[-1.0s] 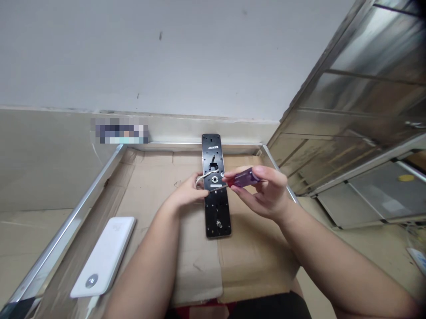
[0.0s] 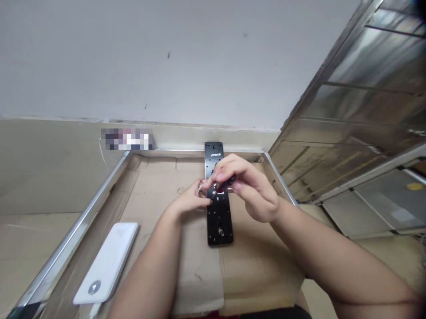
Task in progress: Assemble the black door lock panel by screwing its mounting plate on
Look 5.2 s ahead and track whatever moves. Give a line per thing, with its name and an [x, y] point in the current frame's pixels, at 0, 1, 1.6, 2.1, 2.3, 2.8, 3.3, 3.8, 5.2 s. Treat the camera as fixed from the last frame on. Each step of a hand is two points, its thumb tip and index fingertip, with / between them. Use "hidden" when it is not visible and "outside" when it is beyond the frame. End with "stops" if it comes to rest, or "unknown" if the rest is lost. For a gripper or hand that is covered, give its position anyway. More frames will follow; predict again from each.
purple-handled screwdriver: [224, 184] [227, 176] [227, 180] [229, 180] [229, 178] [227, 180] [229, 173] stops
right hand: [236, 187]/[222, 184] [239, 166]/[234, 165] [241, 174]/[232, 173] [247, 171]/[233, 170] [239, 163]/[226, 185] [244, 170]/[226, 176] [243, 160]/[227, 170] [220, 182]/[241, 167] [248, 165]/[238, 167]

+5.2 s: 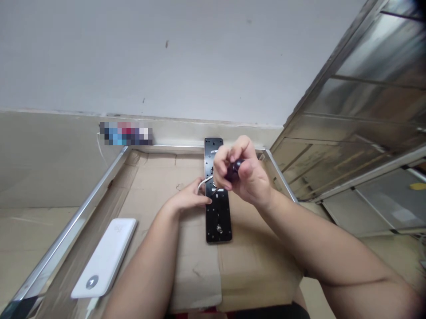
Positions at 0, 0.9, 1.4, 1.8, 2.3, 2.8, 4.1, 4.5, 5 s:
purple-handled screwdriver: [230, 173] [229, 176] [227, 177] [235, 183] [232, 173] [233, 173] [219, 174] [224, 169] [225, 169]
right hand: [248, 162]/[237, 164] [241, 154]/[219, 182] [244, 170]/[233, 168] [259, 169]/[234, 181] [255, 148]/[225, 175] [251, 144]/[228, 183] [226, 176]/[220, 159] [223, 176]/[238, 159] [231, 172]/[233, 153]

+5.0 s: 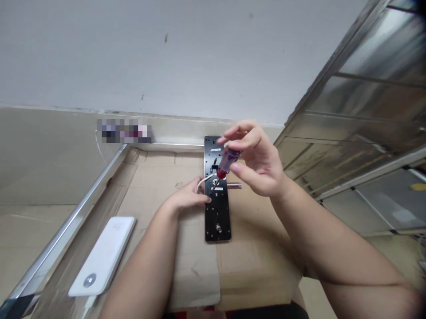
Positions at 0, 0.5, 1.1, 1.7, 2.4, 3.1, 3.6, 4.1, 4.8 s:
purple-handled screwdriver: [225, 167] [227, 168] [226, 173] [223, 176] [225, 174] [227, 176] [226, 177] [231, 173] [231, 166]
right hand: [231, 170]/[233, 151] [239, 169]/[236, 154] [236, 178]/[235, 165] [230, 185]/[236, 174] [237, 156]/[224, 179] [243, 166]/[221, 184] [247, 165]/[229, 171] [253, 168]/[234, 165] [255, 144]/[234, 151]

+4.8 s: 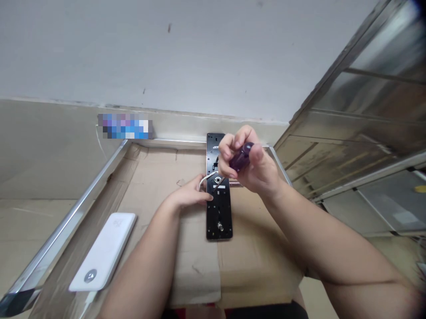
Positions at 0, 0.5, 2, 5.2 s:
purple-handled screwdriver: [236, 163] [239, 163] [229, 167] [228, 175]
right hand: [264, 141]/[240, 148] [273, 134]/[240, 152] [247, 162]/[237, 148] [238, 184]/[238, 166]

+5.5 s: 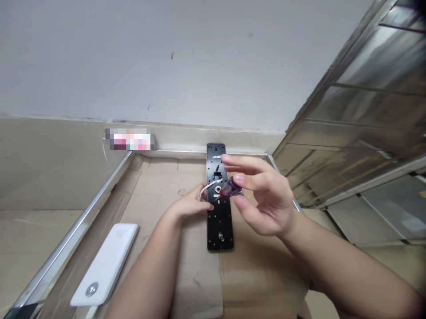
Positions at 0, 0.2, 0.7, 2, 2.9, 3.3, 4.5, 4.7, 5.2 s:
purple-handled screwdriver: [228, 189] [227, 186] [228, 189] [275, 187] [248, 228] [248, 229] [228, 171] [228, 171] [237, 178]
right hand: [234, 198]/[233, 188] [234, 194]/[236, 185] [240, 198]/[238, 186] [278, 181]/[283, 158] [224, 238]/[224, 239] [225, 238]/[224, 238] [218, 169]/[218, 169] [218, 169]/[218, 169] [224, 173]/[226, 166]

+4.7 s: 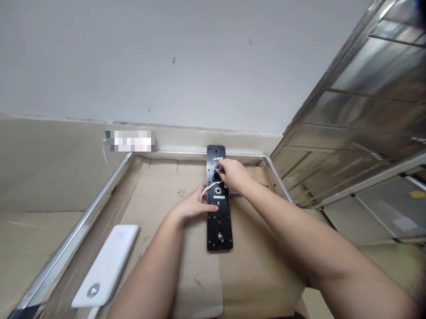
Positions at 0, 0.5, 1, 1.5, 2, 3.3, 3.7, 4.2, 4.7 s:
purple-handled screwdriver: [228, 172] [237, 179] [249, 212] [257, 230] [259, 232] [253, 220] [260, 208] [265, 117] [243, 128]
black door lock panel: [218, 197] [219, 198] [223, 213] [228, 238] stops
left hand: [219, 208]/[214, 189] [220, 198]/[215, 187] [227, 215]/[220, 198] [231, 241]/[224, 216] [211, 176]/[218, 177] [211, 186]/[226, 188] [208, 181]/[237, 191] [209, 183]/[236, 196] [209, 183]/[236, 195]
right hand: [218, 170]/[218, 170] [224, 174]/[225, 168] [226, 190]/[228, 189] [230, 209]/[231, 206] [230, 212]/[231, 213] [229, 213]/[229, 212] [242, 203]/[245, 204] [281, 76]/[282, 95] [246, 95]/[249, 109]

